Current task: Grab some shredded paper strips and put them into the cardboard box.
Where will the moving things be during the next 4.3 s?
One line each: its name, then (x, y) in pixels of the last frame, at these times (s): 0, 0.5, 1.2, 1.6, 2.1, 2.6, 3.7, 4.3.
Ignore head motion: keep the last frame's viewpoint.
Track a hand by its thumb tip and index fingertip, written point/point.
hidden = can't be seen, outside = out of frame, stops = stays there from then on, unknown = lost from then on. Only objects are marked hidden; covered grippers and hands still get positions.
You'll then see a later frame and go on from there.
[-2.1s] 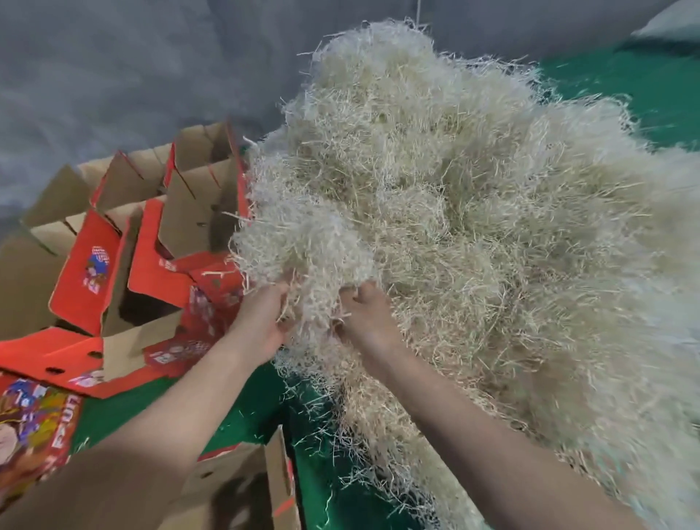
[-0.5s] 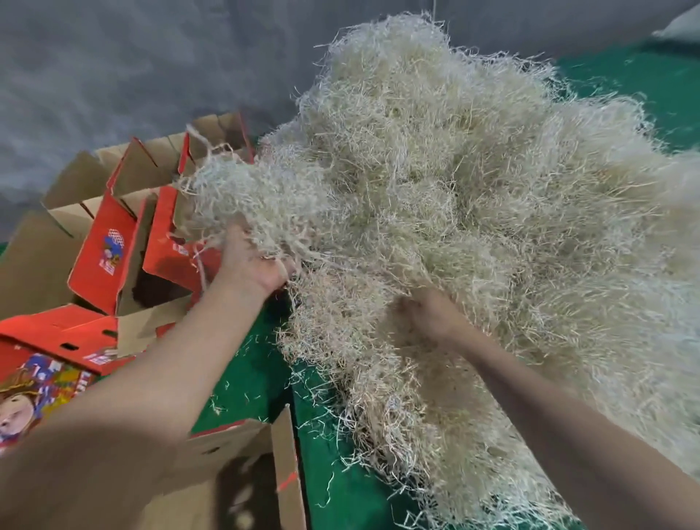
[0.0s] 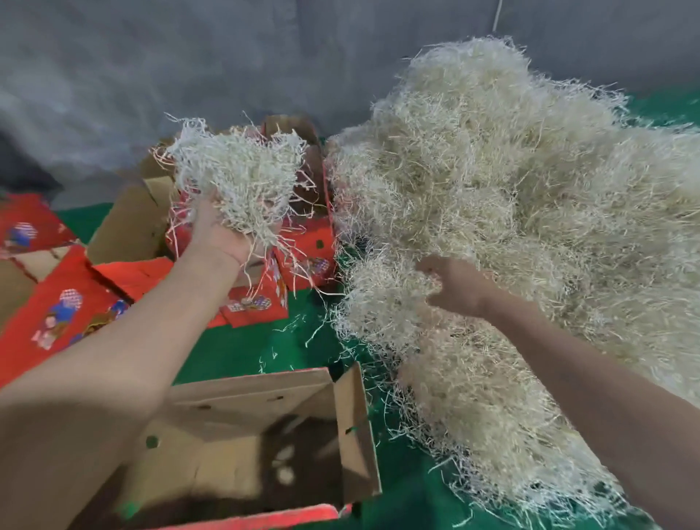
bunch of shredded paper strips: (261, 207) (122, 236) (204, 428) (224, 445) (212, 467) (231, 462) (221, 459) (219, 464)
right hand: (427, 298)/(412, 264) (234, 289)/(226, 308) (201, 508)/(200, 436) (292, 446)/(272, 455) (246, 458)/(225, 450) (300, 454)/(282, 424) (243, 457)/(240, 447) (281, 432)/(273, 432)

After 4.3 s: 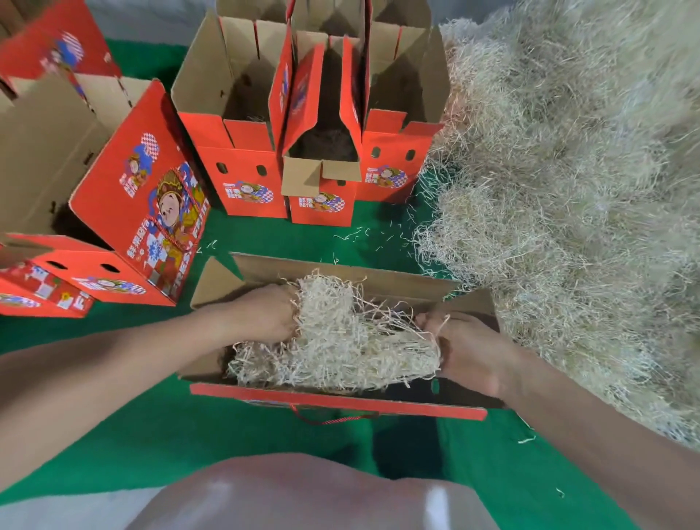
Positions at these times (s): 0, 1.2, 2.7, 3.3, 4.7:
bunch of shredded paper strips: (337, 341) (322, 345) (336, 344) (344, 350) (334, 351)
left hand: (293, 321)/(296, 331) (335, 315)/(312, 288) (315, 330)/(286, 282) (331, 366)/(342, 321) (337, 331)/(322, 331)
right hand: (407, 327)/(404, 325) (360, 367)/(370, 359) (395, 354)/(404, 310) (368, 332)/(376, 292) (361, 350)/(374, 311)

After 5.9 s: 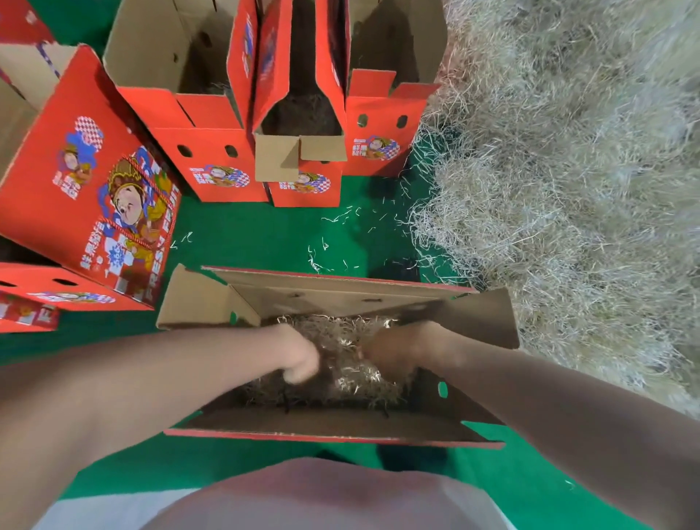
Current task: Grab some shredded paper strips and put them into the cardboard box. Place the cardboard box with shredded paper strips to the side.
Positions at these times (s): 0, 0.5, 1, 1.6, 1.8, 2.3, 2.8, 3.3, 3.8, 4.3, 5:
red printed cardboard fruit box: (339, 361) (339, 361) (339, 361) (339, 361) (339, 361) (339, 361) (339, 361) (342, 355) (300, 289) (305, 294) outside
bunch of shredded paper strips: (337, 361) (331, 364) (332, 359) (329, 360) (325, 360) (338, 363) (322, 375) stops
left hand: (289, 371)/(284, 368) (288, 339)/(290, 346) (285, 351)/(286, 353) (279, 338)/(285, 344) (275, 352)/(288, 350) (268, 376)/(285, 366) (279, 353)/(298, 323) (227, 322)/(245, 335) (295, 299)/(233, 252) (292, 308)/(252, 266) unknown
right hand: (390, 360)/(388, 364) (362, 340)/(350, 340) (359, 387)/(354, 380) (358, 354)/(350, 350) (366, 375)/(346, 362) (417, 386)/(411, 378) (384, 355)/(359, 346) (397, 257)/(405, 258) (334, 278)/(316, 219) (354, 257)/(317, 208) outside

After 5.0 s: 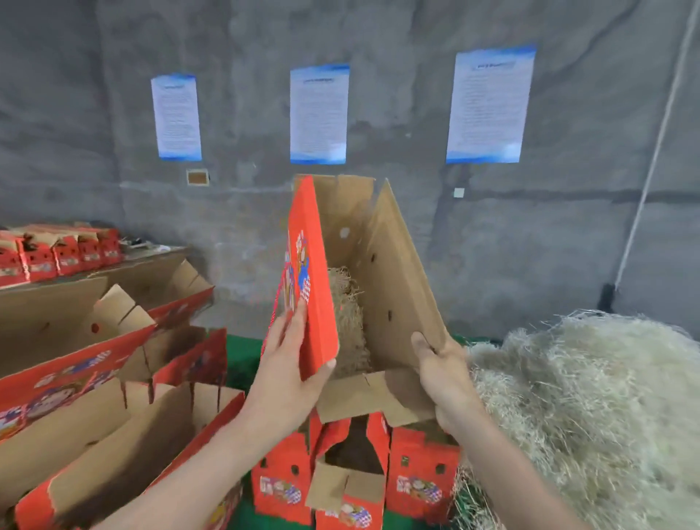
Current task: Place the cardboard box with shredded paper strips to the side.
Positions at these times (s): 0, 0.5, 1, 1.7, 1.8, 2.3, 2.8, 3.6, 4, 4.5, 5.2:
red printed cardboard fruit box: (355, 306) (417, 268) (437, 295) stops
red printed cardboard fruit box: (63, 350) (63, 350) (63, 350) (63, 350) (63, 350) (63, 350) (62, 339) (255, 297) outside outside outside
left hand: (335, 355)/(303, 290) (386, 284)/(388, 286) (413, 320)/(416, 307) (315, 363)/(314, 360) (269, 374)/(267, 380) (62, 343)/(57, 302) outside (204, 286)/(158, 278) (306, 462)/(340, 392) outside outside
right hand: (415, 332)/(414, 313) (456, 270)/(461, 250) (440, 322)/(445, 297) (438, 320)/(436, 316) (409, 327)/(405, 327) (148, 383)/(163, 380) (59, 336)/(81, 370) (315, 293)/(311, 281) (359, 464)/(359, 463) outside outside

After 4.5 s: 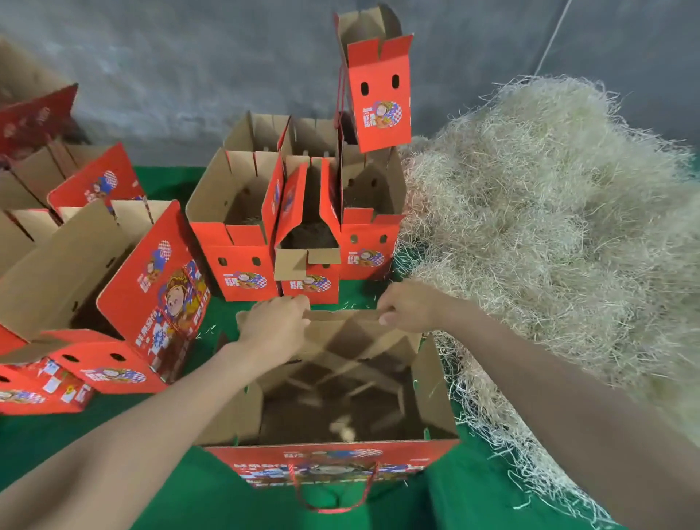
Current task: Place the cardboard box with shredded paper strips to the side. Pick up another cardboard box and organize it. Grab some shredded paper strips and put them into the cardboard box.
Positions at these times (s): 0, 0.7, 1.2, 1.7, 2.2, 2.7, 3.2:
red printed cardboard fruit box: (334, 404) (473, 324) stops
bunch of shredded paper strips: hidden hidden (552, 240) (509, 275) (526, 256) (498, 275) (501, 280)
left hand: (307, 312)/(305, 304) (513, 346)/(514, 329) (565, 243)/(543, 265) (485, 259)/(479, 253) (506, 248)/(501, 264) (475, 260)/(475, 255) (523, 253)/(466, 231)
right hand: (383, 317)/(395, 320) (574, 339)/(603, 271) (540, 290)/(536, 257) (555, 297)/(572, 302) (528, 286)/(517, 288) (552, 289)/(547, 268) (526, 236)/(504, 253)

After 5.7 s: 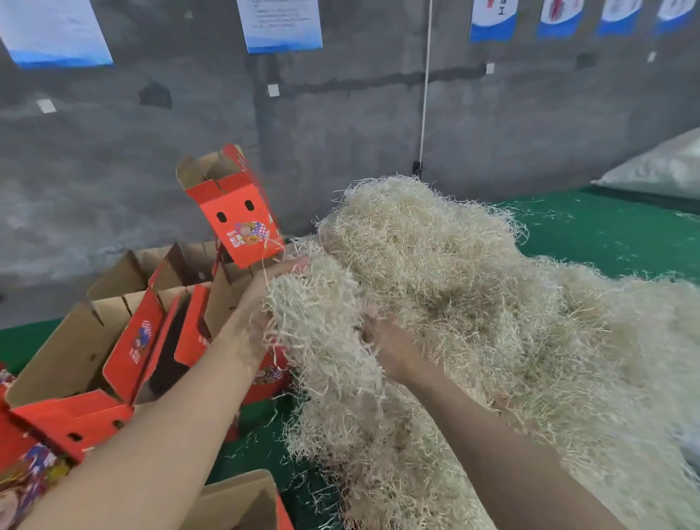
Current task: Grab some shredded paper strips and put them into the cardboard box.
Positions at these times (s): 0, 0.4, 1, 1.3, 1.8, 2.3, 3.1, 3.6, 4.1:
bunch of shredded paper strips: hidden hidden (303, 333) (341, 333) (335, 301) (306, 284) (299, 291) (195, 405) outside

